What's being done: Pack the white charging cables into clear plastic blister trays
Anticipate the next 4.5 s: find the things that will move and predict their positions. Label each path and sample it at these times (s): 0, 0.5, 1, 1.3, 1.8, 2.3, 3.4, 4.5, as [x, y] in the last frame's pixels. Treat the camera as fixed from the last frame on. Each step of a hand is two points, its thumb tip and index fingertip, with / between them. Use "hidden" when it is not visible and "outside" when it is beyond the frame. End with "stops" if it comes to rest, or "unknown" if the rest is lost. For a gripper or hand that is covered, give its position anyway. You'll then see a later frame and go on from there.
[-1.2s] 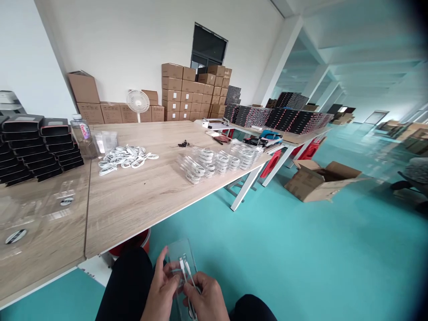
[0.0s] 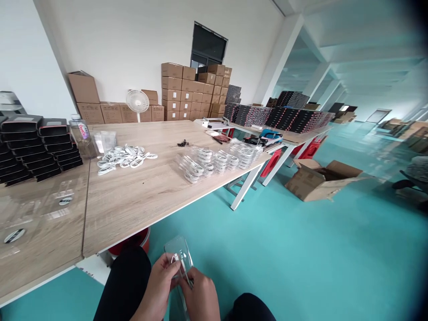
clear plastic blister tray: [179, 275] [173, 269] [176, 271] [174, 272] [178, 277] [175, 269] [172, 264] [176, 276]
coiled white charging cable: [183, 287] [180, 273] [183, 277] [181, 279] [182, 288] [181, 273] [179, 270] [179, 284]
left hand: [184, 256]/[180, 263] [175, 251]/[170, 255] [174, 250]/[172, 246] [174, 251]/[174, 247] [184, 254]/[179, 251] [174, 244]/[170, 245] [165, 241]/[164, 241] [179, 248]/[176, 245]
right hand: [185, 276]/[182, 284] [180, 272]/[176, 273] [187, 258]/[186, 274] [185, 260]/[184, 272] [184, 269]/[187, 278] [194, 281]/[190, 278] [187, 283]/[191, 262] [181, 287]/[178, 277]

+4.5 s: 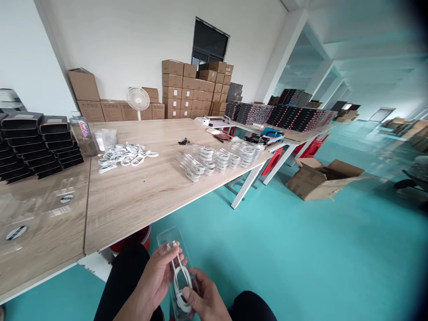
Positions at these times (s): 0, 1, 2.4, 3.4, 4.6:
clear plastic blister tray: [177, 273] [182, 260] [191, 281] [190, 235] hidden
coiled white charging cable: [181, 281] [186, 267] [190, 292] [192, 237] hidden
left hand: [180, 246]/[178, 243] [177, 240]/[176, 233] [191, 252]/[187, 242] [168, 205]/[165, 198] [142, 166]/[141, 162]
right hand: [183, 284]/[179, 274] [187, 290]/[199, 255] [195, 256]/[202, 260] [188, 249]/[198, 226] [177, 187]/[172, 188]

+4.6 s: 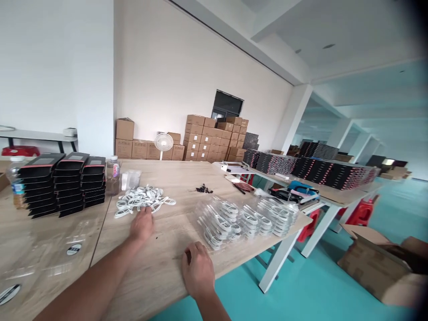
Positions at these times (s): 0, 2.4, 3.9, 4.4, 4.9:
clear plastic blister tray: [74, 247] [74, 247] [51, 260] [138, 310] outside
coiled white charging cable: [144, 206] outside hidden hidden outside
right hand: [190, 254]/[184, 255] outside unknown

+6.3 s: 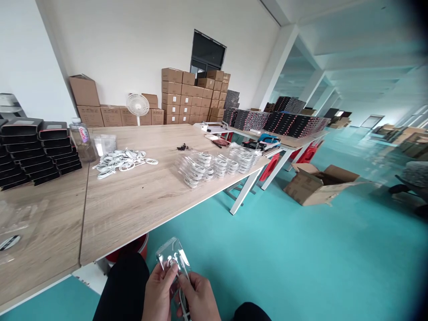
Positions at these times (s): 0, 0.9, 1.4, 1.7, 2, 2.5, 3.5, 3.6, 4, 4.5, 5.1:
clear plastic blister tray: [177, 276] [173, 275] [177, 282] [178, 284] [176, 285] [175, 282] [180, 288] [178, 285] [183, 286] [186, 290] [184, 303]
coiled white charging cable: [183, 294] [178, 286] [183, 295] [182, 295] [180, 297] [180, 291] [184, 302] [182, 294] [187, 296] [187, 301] [181, 319]
left hand: [177, 260]/[175, 267] [177, 256]/[171, 260] [179, 259]/[179, 255] [181, 262]/[179, 257] [183, 261]/[180, 263] [171, 250]/[168, 254] [180, 258]/[177, 264] [177, 255]/[173, 259] [185, 266]/[181, 258] [189, 272]/[185, 263] [190, 287]/[184, 257]
right hand: [178, 268]/[178, 289] [182, 268]/[181, 278] [187, 269]/[188, 288] [189, 275]/[185, 287] [190, 280]/[183, 286] [189, 302]/[193, 276] [185, 289]/[187, 272] [189, 285]/[192, 265] [196, 282]/[190, 283] [199, 274]/[197, 271] [193, 284]/[187, 275]

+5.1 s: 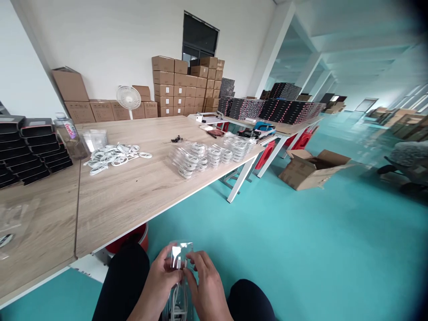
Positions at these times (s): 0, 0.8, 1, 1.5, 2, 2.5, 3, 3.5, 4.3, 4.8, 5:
clear plastic blister tray: [179, 284] [180, 303] [176, 297] [178, 284] [186, 292] [184, 277] [183, 277] [182, 277] [179, 277] stops
coiled white charging cable: [179, 298] [178, 319] [175, 316] [175, 299] [178, 320] [182, 293] [184, 293] [183, 293] [180, 290] stops
left hand: [187, 269]/[180, 243] [180, 290]/[171, 269] [176, 281]/[179, 273] [182, 284]/[183, 297] [194, 300]/[188, 308] [182, 261]/[172, 237] [187, 264]/[182, 246] [186, 264]/[182, 244] [178, 260]/[176, 243] stops
right hand: [190, 267]/[183, 259] [190, 286]/[193, 287] [190, 279]/[191, 283] [190, 267]/[191, 288] [179, 291]/[184, 305] [191, 254]/[194, 250] [190, 251]/[185, 251] [188, 251]/[184, 249] [187, 258]/[180, 246] stops

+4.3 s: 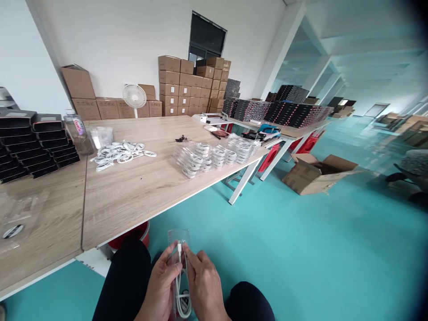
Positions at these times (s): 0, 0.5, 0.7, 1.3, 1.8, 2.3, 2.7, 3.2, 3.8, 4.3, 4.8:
clear plastic blister tray: [181, 275] [180, 276] [181, 274] [180, 273] [176, 273] [179, 268] [177, 264] [182, 274] stops
coiled white charging cable: [182, 288] [181, 288] [181, 286] [180, 286] [176, 286] [180, 279] [178, 276] [183, 287] stops
left hand: [180, 258]/[178, 242] [181, 256]/[179, 241] [181, 256]/[180, 241] [179, 252]/[180, 243] [175, 242]/[176, 244] [183, 257]/[179, 239] [177, 251]/[171, 233] [183, 259]/[176, 239] [182, 258]/[181, 243] stops
right hand: [189, 257]/[182, 245] [190, 261]/[184, 242] [190, 259]/[185, 243] [193, 275]/[186, 258] [183, 291]/[185, 262] [188, 286]/[191, 252] [186, 286]/[189, 252] [192, 244]/[188, 234] [189, 242]/[187, 232] [195, 241]/[187, 233] [189, 243]/[184, 234]

